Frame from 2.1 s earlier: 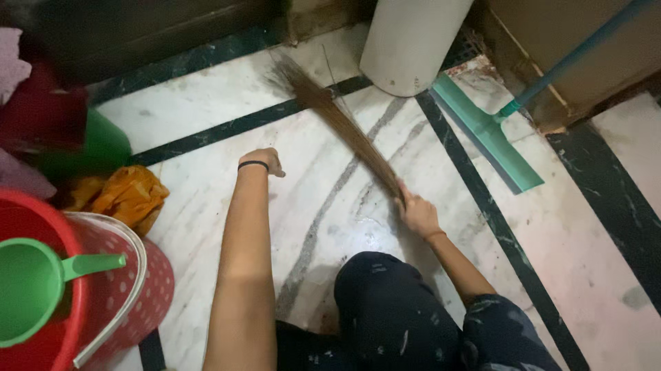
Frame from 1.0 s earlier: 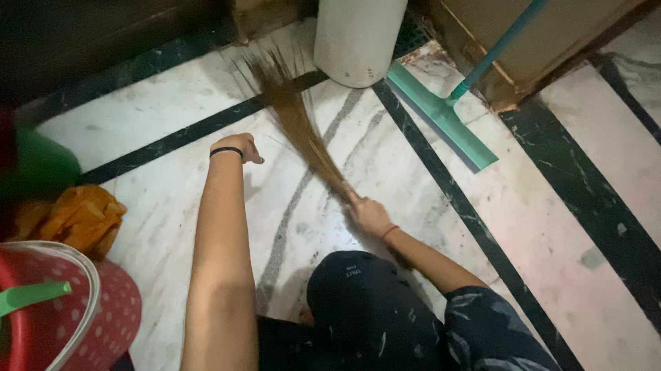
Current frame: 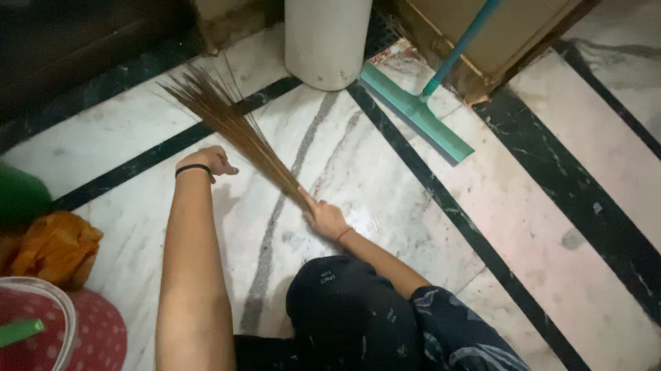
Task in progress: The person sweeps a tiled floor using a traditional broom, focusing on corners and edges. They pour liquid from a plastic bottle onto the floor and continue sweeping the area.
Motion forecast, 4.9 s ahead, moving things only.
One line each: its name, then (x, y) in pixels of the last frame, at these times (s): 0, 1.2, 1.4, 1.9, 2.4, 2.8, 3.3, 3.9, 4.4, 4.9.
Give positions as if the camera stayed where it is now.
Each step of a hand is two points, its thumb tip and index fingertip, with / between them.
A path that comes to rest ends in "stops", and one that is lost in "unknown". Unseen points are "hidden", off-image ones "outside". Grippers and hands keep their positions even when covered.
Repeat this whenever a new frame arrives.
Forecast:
brown stick broom: (266, 161) (269, 164) (269, 165) (270, 167) (295, 181) stops
plastic bottle with blue label: hidden hidden hidden hidden hidden outside outside outside (183, 296) (233, 143)
blue bottle cap: hidden hidden hidden hidden hidden outside outside outside (154, 279) (193, 110)
left hand: (238, 172)/(223, 167) (245, 177)/(235, 168) (244, 179)/(235, 168) (244, 178)/(234, 171) (190, 210)/(173, 200) (188, 300)/(177, 294) outside outside (170, 277)/(136, 280) (209, 101)/(181, 106)
right hand: (304, 216)/(302, 186) (315, 229)/(303, 197) (314, 229)/(303, 198) (314, 230)/(303, 199) (263, 189)/(272, 176) (212, 239)/(210, 221) outside/(171, 355) (177, 327)/(179, 320) (263, 241)/(217, 234) (242, 174)/(234, 133)

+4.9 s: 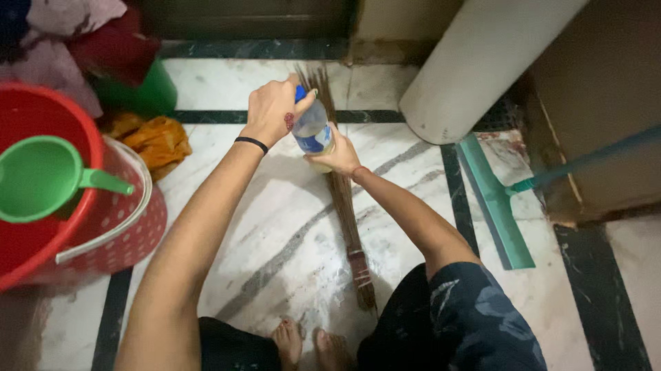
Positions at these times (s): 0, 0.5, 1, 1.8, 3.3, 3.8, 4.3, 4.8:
plastic bottle with blue label: (314, 132) (311, 122) (300, 123) (318, 135) (392, 55) (393, 62) (394, 57) (377, 86)
blue bottle cap: (299, 94) (286, 76) (263, 83) (278, 73) (319, 123) (311, 125) (312, 123) (311, 118)
left hand: (315, 93)/(294, 86) (291, 82)/(280, 74) (276, 77)/(254, 93) (287, 67)/(272, 78) (325, 112)/(316, 123) (317, 114)/(309, 124) (318, 112)/(309, 121) (319, 108)/(309, 115)
right hand: (306, 160)/(318, 126) (311, 150)/(321, 118) (307, 154)/(319, 116) (323, 163)/(335, 130) (376, 67)/(404, 63) (381, 65)/(389, 75) (380, 63)/(390, 71) (362, 98)/(390, 91)

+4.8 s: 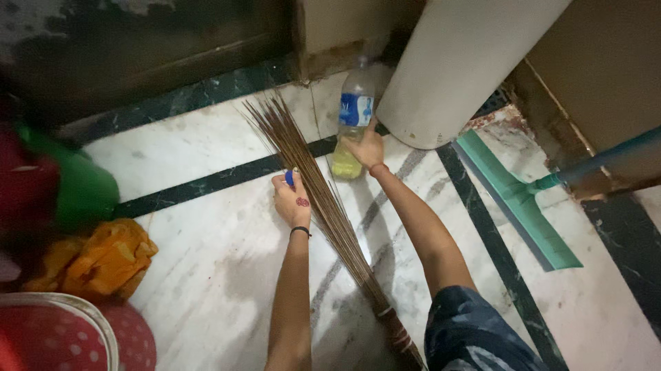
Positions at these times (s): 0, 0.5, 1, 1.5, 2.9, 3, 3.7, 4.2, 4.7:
plastic bottle with blue label: (354, 120) (364, 89) (371, 77) (380, 139) (562, 90) (565, 92) (568, 92) (569, 101) (527, 116)
blue bottle cap: (289, 178) (287, 181) (286, 180) (293, 171) (325, 148) stops
left hand: (296, 171)/(286, 179) (292, 176)/(284, 182) (291, 175)/(281, 181) (300, 166)/(290, 174) (333, 144)/(320, 153) stops
right hand: (341, 138)/(370, 117) (351, 96)/(362, 99) (354, 87)/(363, 90) (365, 162)/(394, 145) (555, 82)/(557, 99) (556, 83)/(568, 105) (563, 80)/(561, 103) (551, 99)/(585, 119) (507, 118)/(524, 125)

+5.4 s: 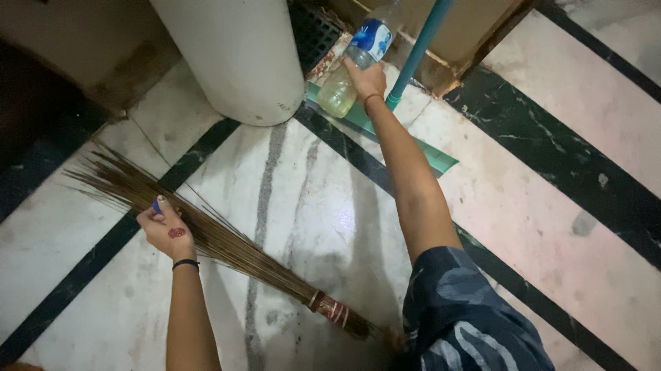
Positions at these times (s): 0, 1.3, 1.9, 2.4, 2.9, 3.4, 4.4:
plastic bottle with blue label: (362, 58) (349, 52) (360, 63) (360, 57) (320, 86) (280, 192) (262, 255)
blue bottle cap: (158, 206) (152, 214) (154, 209) (151, 212) (185, 174) (233, 183) (196, 304)
left hand: (162, 198)/(160, 211) (156, 206)/(153, 218) (158, 200)/(156, 214) (154, 204)/(152, 216) (195, 176)/(178, 168) (242, 183)/(229, 170) (192, 320)/(206, 303)
right hand: (345, 61)/(367, 64) (335, 53)/(358, 56) (348, 59)/(363, 68) (341, 61)/(370, 64) (308, 118)/(346, 85) (294, 227)/(301, 182) (294, 278)/(261, 247)

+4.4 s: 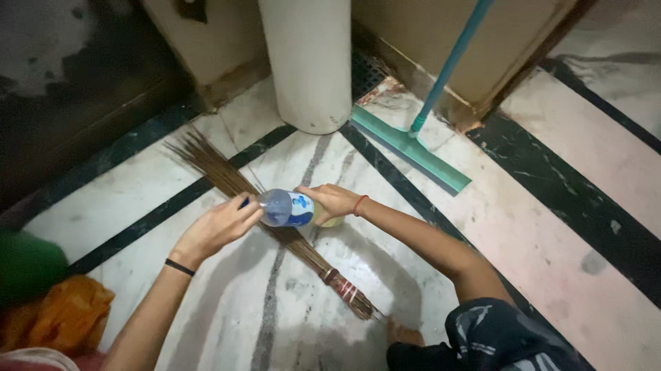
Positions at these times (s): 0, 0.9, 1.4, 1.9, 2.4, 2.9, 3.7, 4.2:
brown stick broom: (283, 233) (283, 233) (273, 230) (272, 219) (270, 226) stops
plastic bottle with blue label: (292, 208) (190, 259) (138, 261) (104, 288) (92, 291) stops
blue bottle cap: (245, 204) (151, 253) (110, 263) (72, 272) (39, 279) stops
teal floor squeegee: (411, 136) (411, 136) (411, 136) (411, 136) (415, 135) (362, 182) outside outside
left hand: (238, 219)/(251, 208) (168, 252)/(149, 250) (95, 247)/(75, 244) (78, 243)/(48, 238) (183, 171)/(157, 148) (220, 132)/(171, 100) outside outside
right hand: (315, 226)/(295, 193) (211, 278)/(194, 241) (302, 281)/(309, 249) (331, 258)/(332, 242) (475, 35)/(499, 29) (419, 108)/(397, 98) outside outside

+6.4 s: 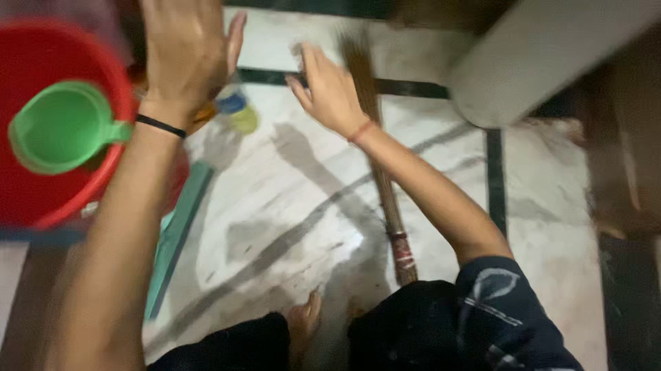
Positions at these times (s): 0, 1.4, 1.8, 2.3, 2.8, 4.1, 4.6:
brown stick broom: (380, 170) outside (643, 246) (644, 234) (650, 264) (648, 179) outside
left hand: (229, 26)/outside (498, 163)/(521, 153) (497, 160)/(514, 150) (493, 166)/(517, 154) (508, 168)/(538, 152) (530, 220)/(537, 194) (532, 212)/(533, 183)
right hand: (290, 81)/(299, 53) outside (628, 345)/(639, 314) (627, 323)/(645, 294) (653, 362)/(656, 329) (618, 252)/(632, 224) (620, 242)/(651, 225)

